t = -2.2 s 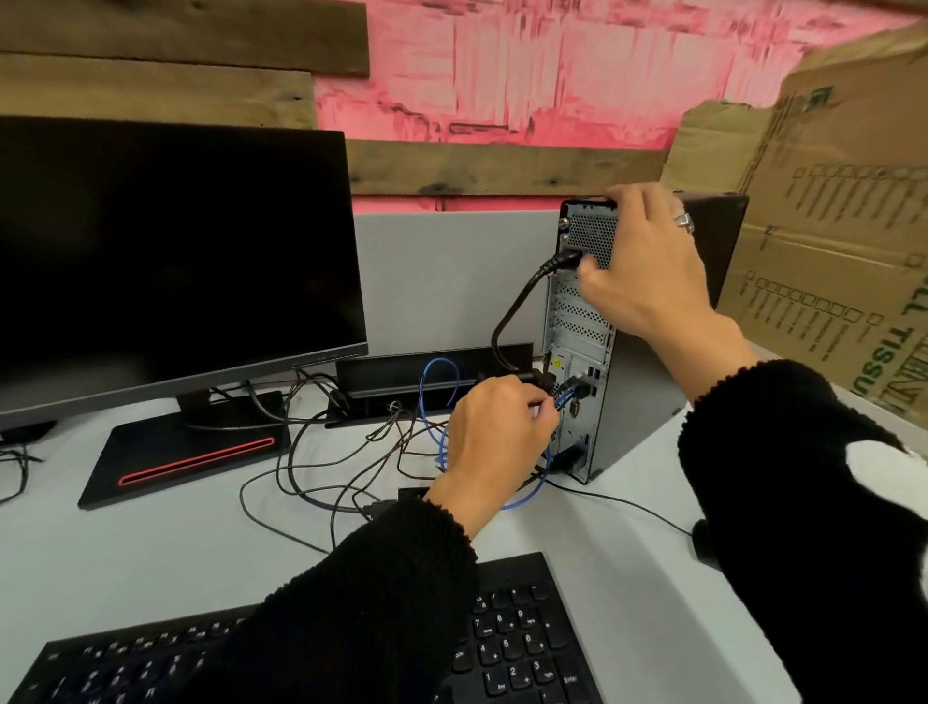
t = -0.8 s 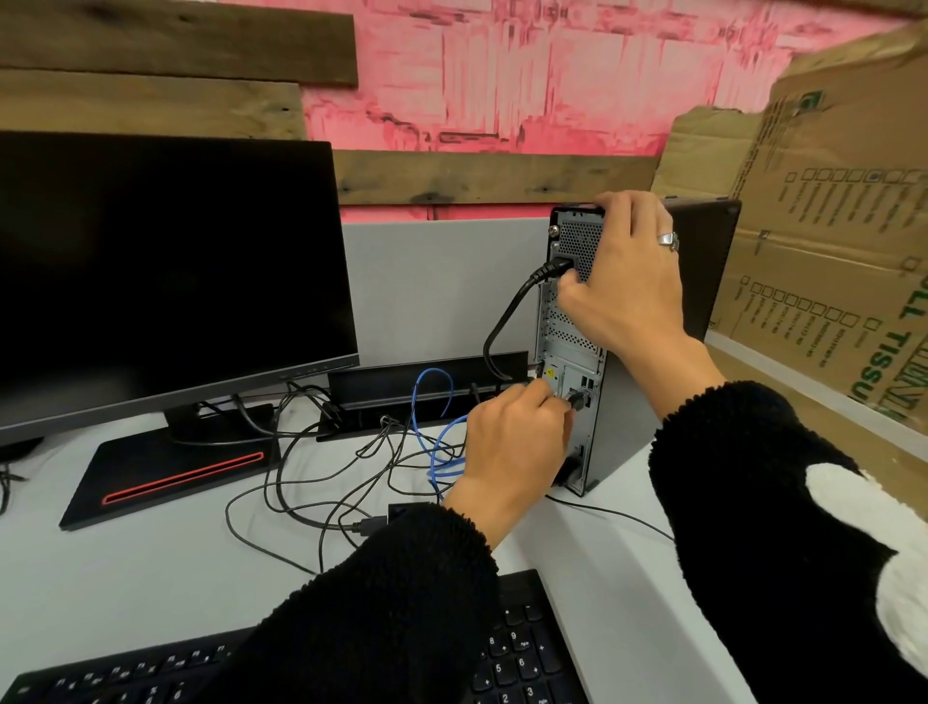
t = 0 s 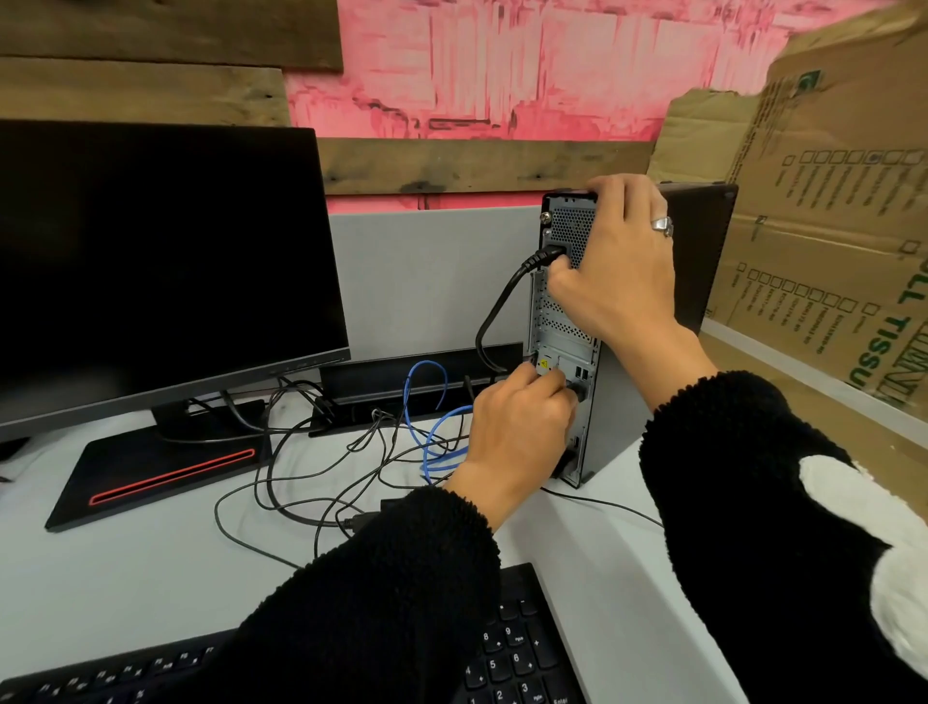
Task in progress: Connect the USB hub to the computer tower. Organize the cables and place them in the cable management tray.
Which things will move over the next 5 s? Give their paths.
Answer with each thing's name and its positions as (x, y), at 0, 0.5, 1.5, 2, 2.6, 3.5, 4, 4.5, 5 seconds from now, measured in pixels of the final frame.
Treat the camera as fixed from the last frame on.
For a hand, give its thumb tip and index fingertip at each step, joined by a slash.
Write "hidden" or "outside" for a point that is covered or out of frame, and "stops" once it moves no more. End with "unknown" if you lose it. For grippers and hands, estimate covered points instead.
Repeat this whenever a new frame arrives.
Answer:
black computer tower: (619, 334) (619, 334) (619, 334) (619, 334) (619, 334) (619, 334) (619, 334) (638, 305) (644, 288)
bunch of black cables: (325, 476) (325, 476) (325, 476) (341, 501) (321, 489) (298, 400) stops
left hand: (556, 402)/(557, 409) (533, 436)/(517, 404) (298, 520)/(309, 498) (357, 483)/(367, 485) (291, 474)/(273, 440) (418, 389)/(402, 374) (603, 327)/(547, 271) (552, 310)/(565, 260) (547, 317)/(576, 258)
right hand: (569, 255)/(594, 196) (568, 264)/(591, 195) (378, 546)/(370, 506) (396, 506)/(390, 470) (400, 485)/(391, 434) (473, 372)/(464, 363) (566, 431)/(642, 380) (580, 401)/(642, 359) (579, 379)/(634, 343)

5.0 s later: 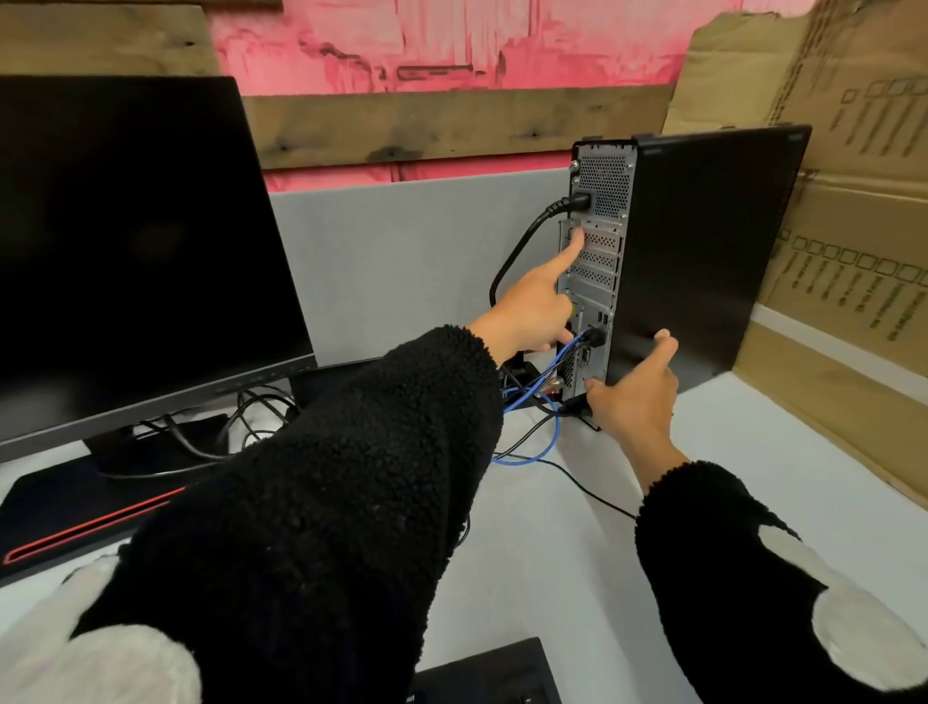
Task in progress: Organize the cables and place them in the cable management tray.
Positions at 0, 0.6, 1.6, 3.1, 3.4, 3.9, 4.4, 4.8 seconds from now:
black computer tower: (674, 270) (655, 251) (647, 255) stops
blue cable: (529, 398) (529, 398) (529, 398) (441, 363) (434, 369) (415, 382) (430, 380) (429, 380)
bunch of black cables: (254, 414) (254, 414) (364, 467) (416, 434) (419, 401) (405, 434) stops
left hand: (551, 309)/(584, 233) (549, 288)/(558, 226) (332, 534)/(334, 475) (448, 364)/(457, 350) (423, 408)/(429, 393) (420, 415)/(437, 417) (434, 387)/(439, 393) (436, 406)/(413, 441)
right hand: (591, 380)/(656, 335) (567, 360)/(627, 321) (436, 473)/(398, 413) (449, 418)/(453, 426) (481, 424)/(480, 436) (443, 374)/(458, 329) (444, 402)/(463, 408) (454, 403)/(463, 407)

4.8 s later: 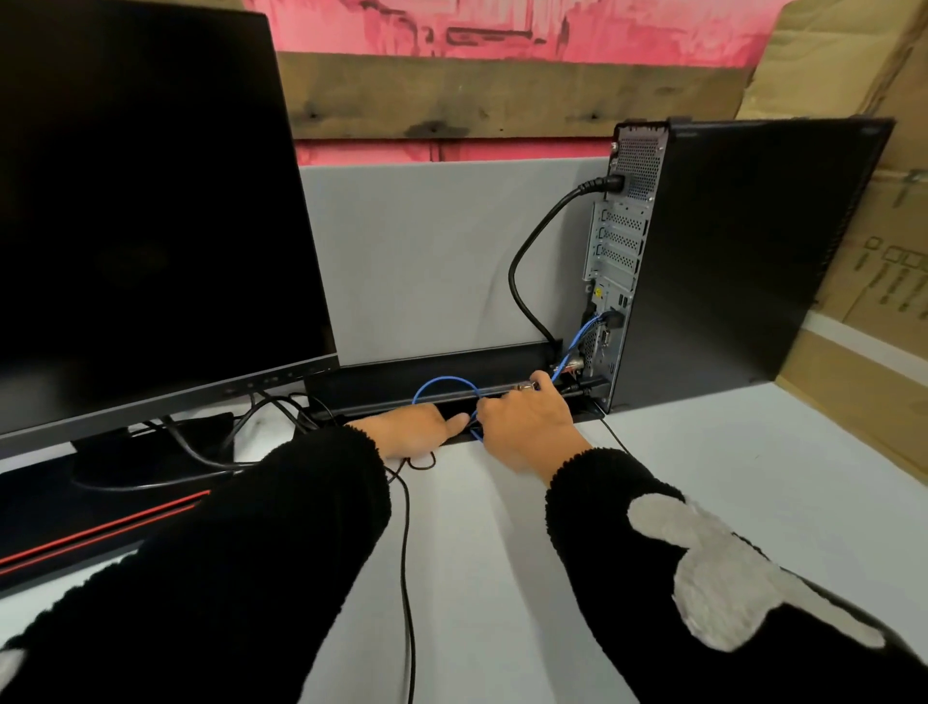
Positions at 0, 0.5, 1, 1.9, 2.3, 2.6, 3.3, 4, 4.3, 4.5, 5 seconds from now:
blue cable: (476, 395) (480, 400) (507, 392) (499, 393) (499, 396) (488, 400) (503, 396) (502, 386) (508, 382) (528, 368) (508, 391)
bunch of black cables: (435, 443) (463, 424) (470, 413) (470, 415) (465, 415) (460, 416) (456, 414) (417, 430) (442, 422) (444, 420) (429, 425)
left hand: (466, 416)/(439, 454) (491, 437)/(482, 432) (457, 392)/(475, 360) (453, 405)/(449, 397) (450, 403)/(454, 393) (451, 405)/(455, 410) (469, 416)/(460, 438) (371, 446)/(375, 447) (414, 436)/(422, 440) (433, 425)/(422, 431) (400, 408)/(389, 420)
right hand: (488, 415)/(496, 419) (499, 418)/(499, 410) (519, 433)/(509, 430) (497, 435)/(504, 417) (517, 406)/(522, 422) (483, 412)/(494, 373) (472, 417)/(490, 440) (470, 419)/(481, 451) (469, 418)/(491, 440) (466, 421)/(475, 422) (471, 413)/(488, 427)

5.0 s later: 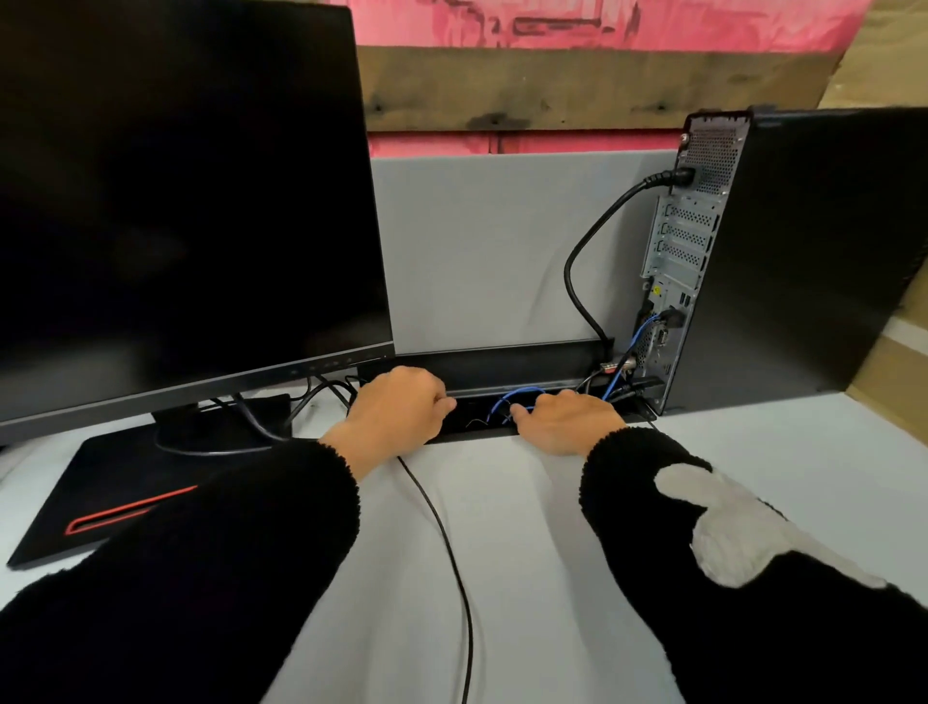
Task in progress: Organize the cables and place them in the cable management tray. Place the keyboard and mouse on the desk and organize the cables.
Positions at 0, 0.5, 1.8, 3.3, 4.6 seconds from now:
blue cable: (558, 386) (558, 386) (596, 387) (565, 388) (565, 388)
bunch of black cables: (478, 415) (464, 417) (459, 419) (467, 429) (467, 429)
left hand: (449, 398)/(437, 409) (404, 427)/(395, 424) (408, 426)/(427, 433) outside outside/(166, 552)
right hand: (518, 407)/(533, 422) (536, 403)/(545, 430) (487, 417)/(500, 444) outside/(369, 693) outside/(226, 556)

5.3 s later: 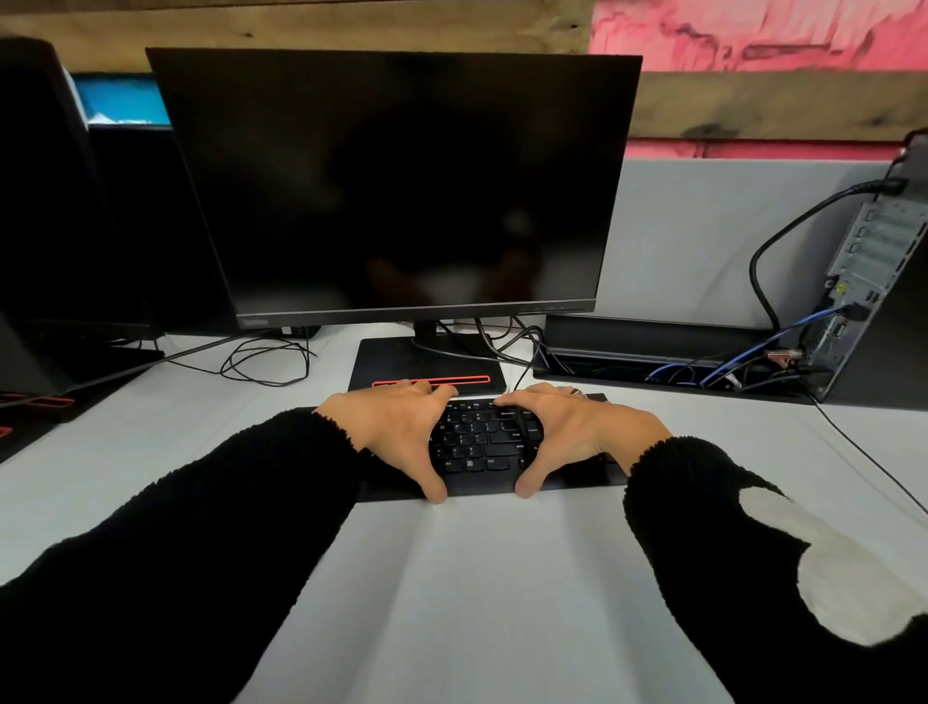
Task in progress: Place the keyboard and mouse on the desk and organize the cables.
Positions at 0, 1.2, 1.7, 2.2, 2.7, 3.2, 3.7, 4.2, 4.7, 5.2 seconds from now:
bunch of black cables: (624, 372) (624, 372) (624, 372) (624, 372) (624, 372) (624, 372) (624, 372) (624, 372) (624, 372) (677, 370)
black mouse with red wheel: outside outside outside outside outside outside (784, 485) (657, 449) stops
left hand: (441, 499)/(451, 407) (574, 363)/(583, 365) (583, 368)/(565, 385) (574, 376)/(579, 389) (634, 363)/(622, 368) (733, 426)/(760, 395) (672, 384)/(685, 379) (648, 403)/(652, 364) (639, 368)/(646, 360) (614, 363)/(631, 374)
right hand: (518, 493)/(496, 401) (603, 369)/(587, 366) (596, 370)/(592, 375) (598, 372)/(607, 388) (739, 400)/(740, 389) (786, 449)/(766, 444) (766, 480)/(770, 452) (646, 460)/(672, 437) (730, 392)/(723, 398) (711, 381)/(712, 405)

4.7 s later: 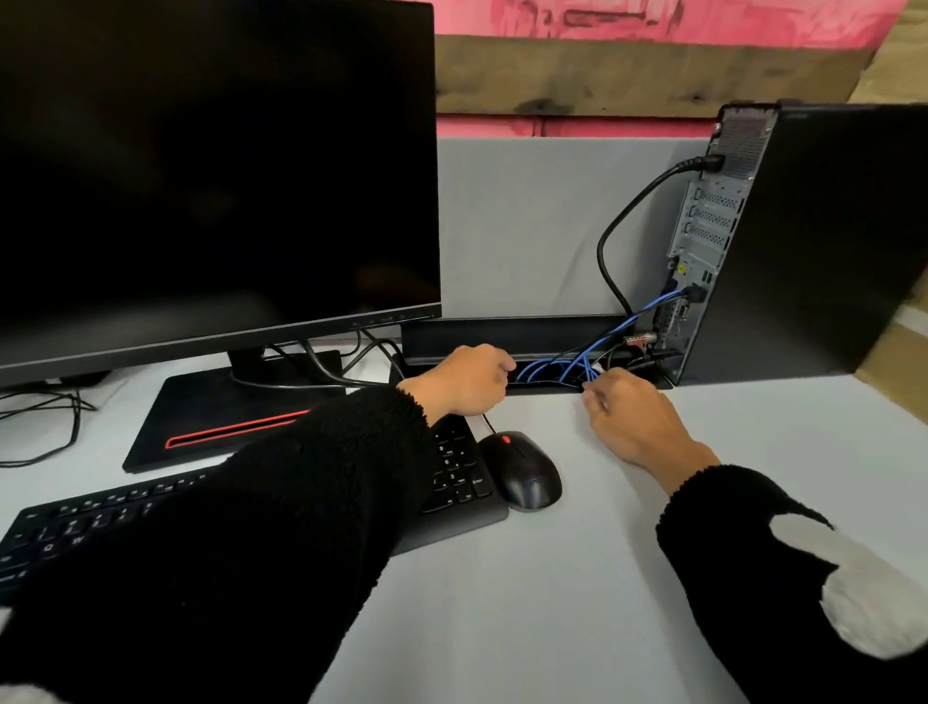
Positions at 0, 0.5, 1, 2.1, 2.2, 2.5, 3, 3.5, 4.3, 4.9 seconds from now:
blue cable: (583, 357) (577, 354) (615, 325) (633, 336) (638, 335) (648, 336) (631, 323) (648, 329) (639, 323) (636, 329)
bunch of black cables: (536, 379) (534, 375) (530, 378) (503, 377) (505, 377) (511, 379) (504, 376) (526, 374) (549, 370) (509, 378)
left hand: (498, 375)/(508, 363) (475, 370)/(496, 379) (521, 381)/(513, 406) (453, 354)/(437, 379) (452, 360)/(444, 385) (457, 373)/(445, 394) (452, 370)/(444, 385) (503, 367)/(486, 392) (549, 383)/(540, 403) (453, 372)/(449, 385)
right hand: (591, 389)/(588, 393) (574, 378)/(579, 401) (540, 367)/(545, 369) (549, 367)/(563, 385) (550, 376)/(562, 388) (538, 388)/(565, 395) (550, 367)/(559, 373) (546, 372)/(574, 383) (559, 369)/(571, 385) (528, 374)/(563, 381)

